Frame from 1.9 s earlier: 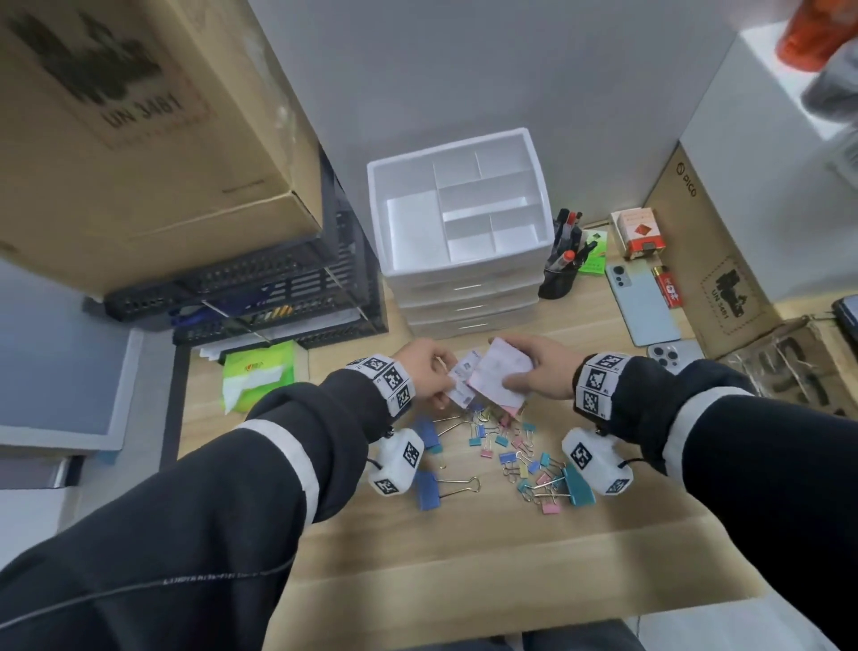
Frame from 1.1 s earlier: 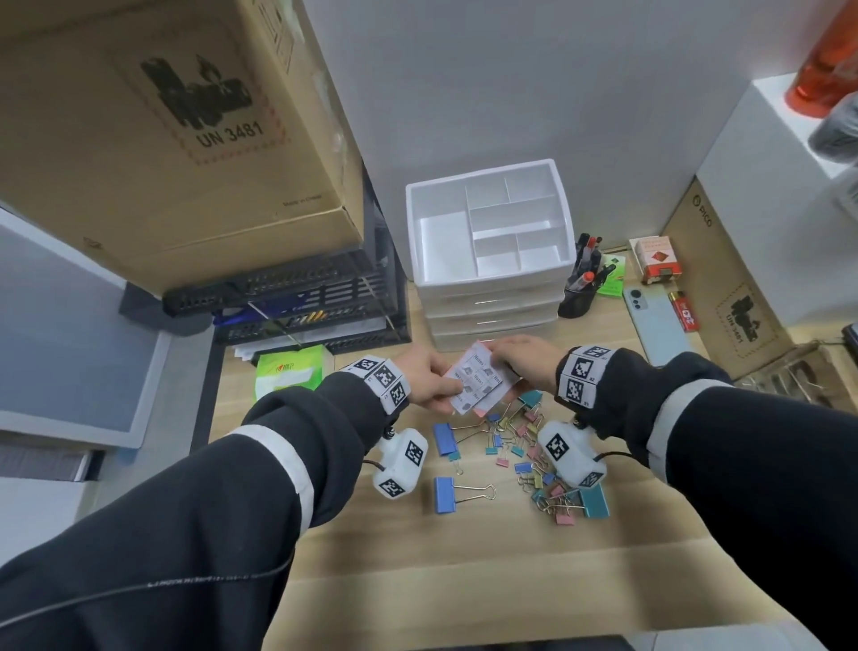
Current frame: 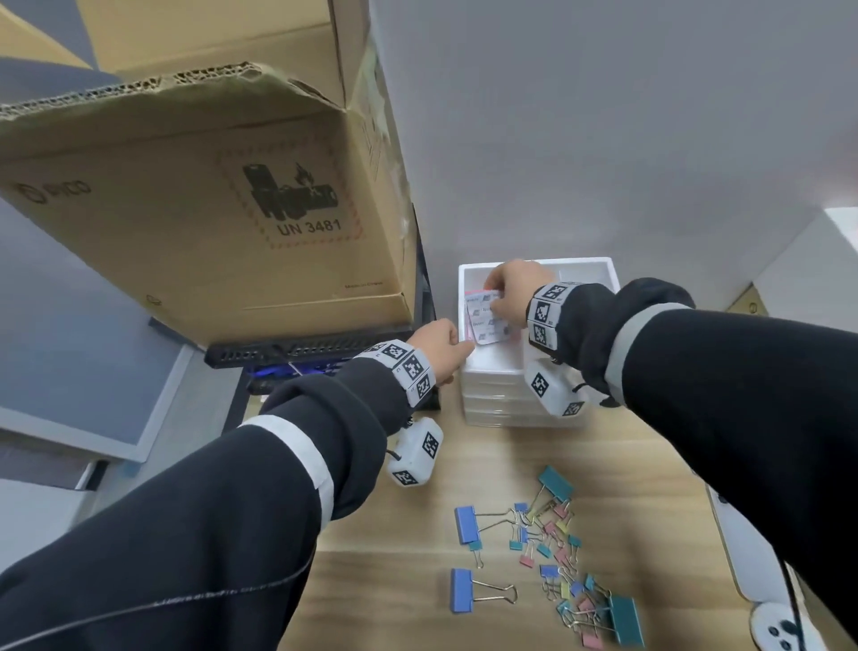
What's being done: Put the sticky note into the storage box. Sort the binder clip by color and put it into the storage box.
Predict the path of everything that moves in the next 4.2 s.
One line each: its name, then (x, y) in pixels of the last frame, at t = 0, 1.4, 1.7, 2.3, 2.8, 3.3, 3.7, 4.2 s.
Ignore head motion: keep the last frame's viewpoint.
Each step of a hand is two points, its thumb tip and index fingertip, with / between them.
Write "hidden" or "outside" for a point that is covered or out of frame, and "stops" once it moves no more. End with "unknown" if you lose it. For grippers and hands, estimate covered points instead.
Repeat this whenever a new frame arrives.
large teal binder clip: (556, 485) (556, 485) (556, 485) (556, 485) (556, 485) (556, 485) (545, 487) (565, 505)
large blue binder clip: (463, 591) (463, 591) (463, 591) (463, 591) (473, 592) (465, 587) (462, 587) (452, 556)
left hand: (470, 341)/(457, 346) (458, 429)/(441, 435) (467, 500)/(442, 498) (480, 627)/(452, 572) (464, 588)/(456, 543) (458, 596)/(451, 563) (456, 604)/(454, 554) (453, 588)/(444, 559)
right hand: (504, 301)/(486, 296) (496, 382)/(491, 377) (541, 486)/(545, 476) outside/(612, 592) (634, 621)/(619, 598) (566, 522)/(576, 523) (562, 515)/(536, 478) (590, 547)/(550, 488)

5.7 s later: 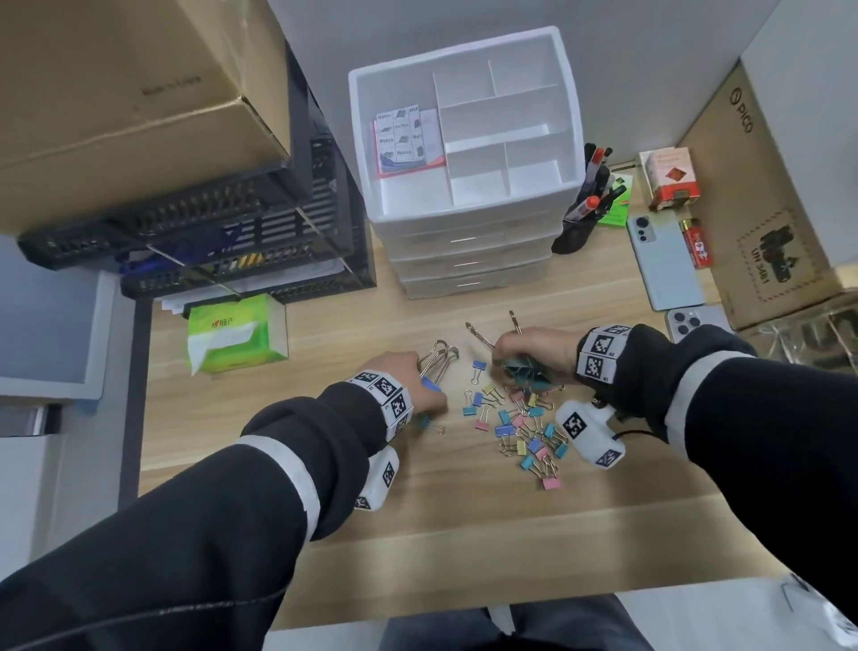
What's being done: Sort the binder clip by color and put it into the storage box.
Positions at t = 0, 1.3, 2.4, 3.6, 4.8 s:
large teal binder clip: (523, 370) (479, 77) (450, 123) (458, 135) (462, 124)
large teal binder clip: (534, 378) (480, 82) (455, 133) (459, 135) (465, 122)
large blue binder clip: (426, 381) (368, 316) (366, 321) (372, 319) (407, 292)
large blue binder clip: (432, 385) (368, 316) (366, 321) (372, 319) (407, 292)
left hand: (446, 400)/(419, 381) (384, 321)/(357, 314) (378, 325)/(354, 319) (382, 323)/(356, 313) (414, 317)/(392, 304)
right hand: (493, 363)/(502, 372) (489, 4)/(486, 74) (432, 70)/(477, 96) (448, 106)/(456, 80) (489, 86)/(484, 61)

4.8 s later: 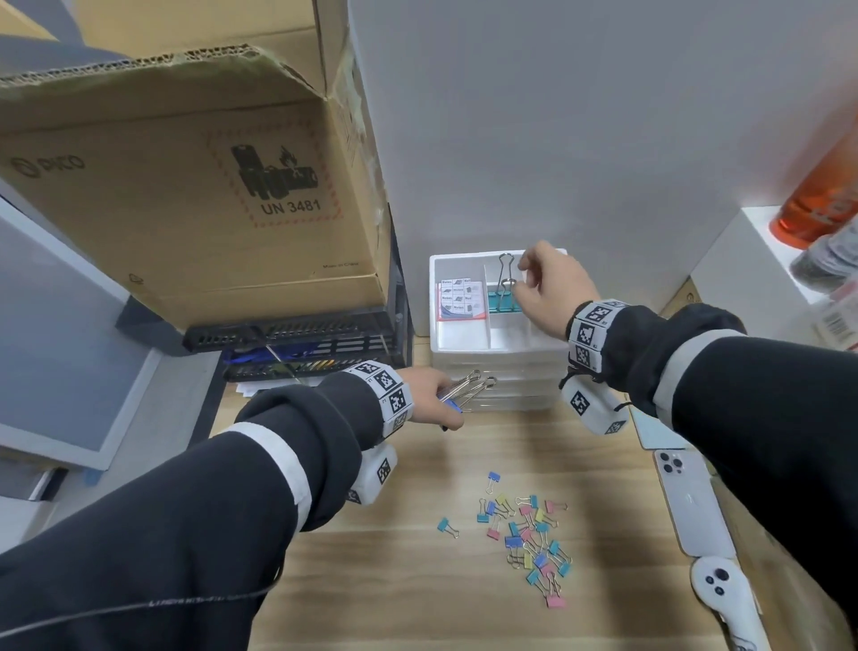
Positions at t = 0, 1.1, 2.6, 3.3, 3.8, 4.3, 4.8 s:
large blue binder clip: (453, 404) (465, 398) (543, 302) stops
large blue binder clip: (453, 404) (465, 398) (540, 300) stops
left hand: (457, 423)/(439, 411) (468, 395)/(474, 395) (504, 295)/(508, 286) (505, 271)/(503, 268) (504, 273)/(496, 275) (474, 334)/(476, 334) (447, 511)/(456, 487)
right hand: (523, 284)/(521, 271) (484, 366)/(481, 364) (548, 263)/(542, 268) (543, 265)/(542, 251) (562, 271)/(560, 256) (544, 332)/(538, 333) (571, 558)/(577, 537)

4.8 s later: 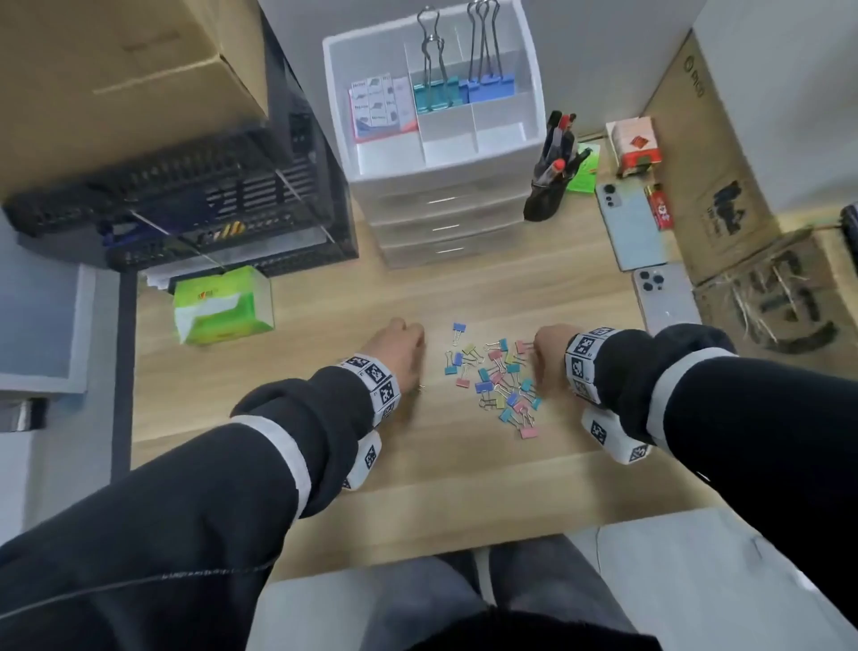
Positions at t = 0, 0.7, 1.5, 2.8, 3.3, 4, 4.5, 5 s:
left hand: (411, 371)/(418, 345) (418, 389)/(417, 392) (462, 367)/(441, 370) (436, 354)/(438, 356) (479, 377)/(474, 366) (493, 378)/(476, 375) (468, 378)/(468, 372) (465, 376)/(466, 370)
right hand: (543, 392)/(550, 372) (552, 396)/(550, 386) (548, 392)/(546, 382) (508, 385)/(538, 387) (522, 388)/(543, 385) (527, 389)/(543, 380) (524, 356)/(520, 362) (507, 379)/(522, 369)

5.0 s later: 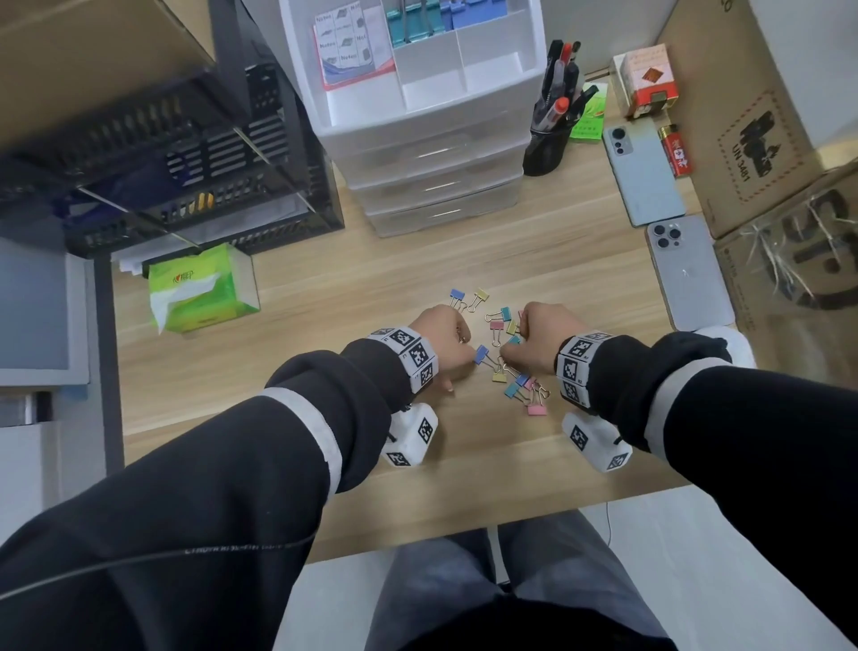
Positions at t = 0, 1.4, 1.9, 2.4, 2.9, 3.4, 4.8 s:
handful of small teal binder clips: hidden (530, 322) (507, 314) (509, 311) hidden hidden (514, 302)
left hand: (465, 350)/(466, 344) (439, 329)/(450, 349) (437, 342)/(435, 352) (429, 355)/(426, 354) (426, 356)/(428, 362) (494, 390)/(505, 385) (518, 307)/(534, 269)
right hand: (510, 351)/(527, 339) (516, 315)/(511, 312) (500, 280)/(502, 297) (511, 313)/(501, 304) (503, 319)/(514, 312) (537, 314)/(536, 314) (513, 274)/(501, 275)

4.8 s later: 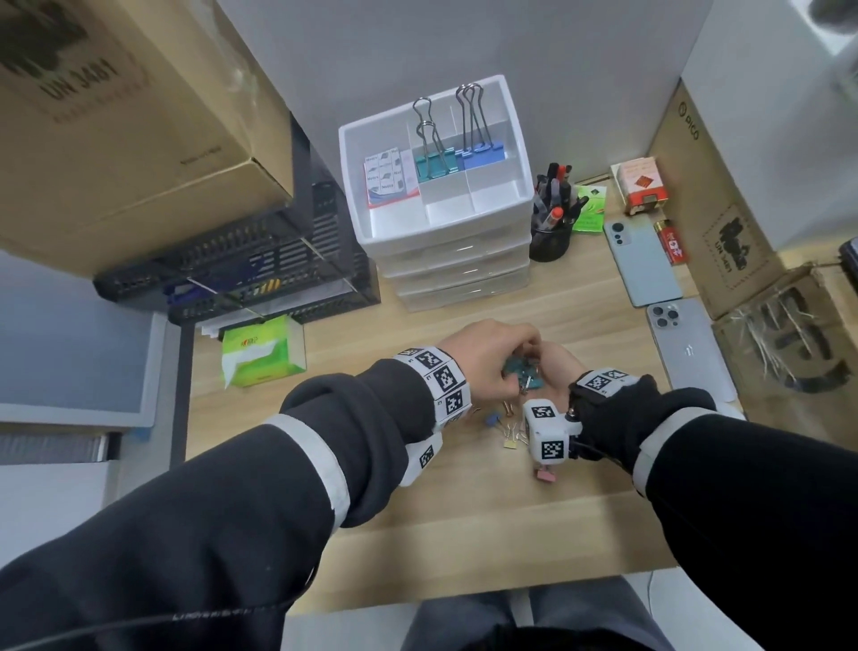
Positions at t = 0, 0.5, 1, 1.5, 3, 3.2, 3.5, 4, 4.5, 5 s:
handful of small teal binder clips: (523, 372) (535, 272) (499, 42) (451, 49) hidden (422, 137) (422, 137) (422, 137) hidden hidden
left hand: (518, 380)/(533, 347) (436, 202)/(429, 199) (406, 137)/(406, 76) (416, 142)/(425, 141) (377, 168)/(383, 160) (378, 169)/(382, 163) (375, 182)/(375, 191) (423, 279)/(409, 289) (470, 408)/(469, 407) (462, 416)/(468, 415)
right hand: (519, 349)/(507, 350) (508, 248)/(516, 264) (476, 15)/(480, 35) (427, 25)/(426, 43) unknown

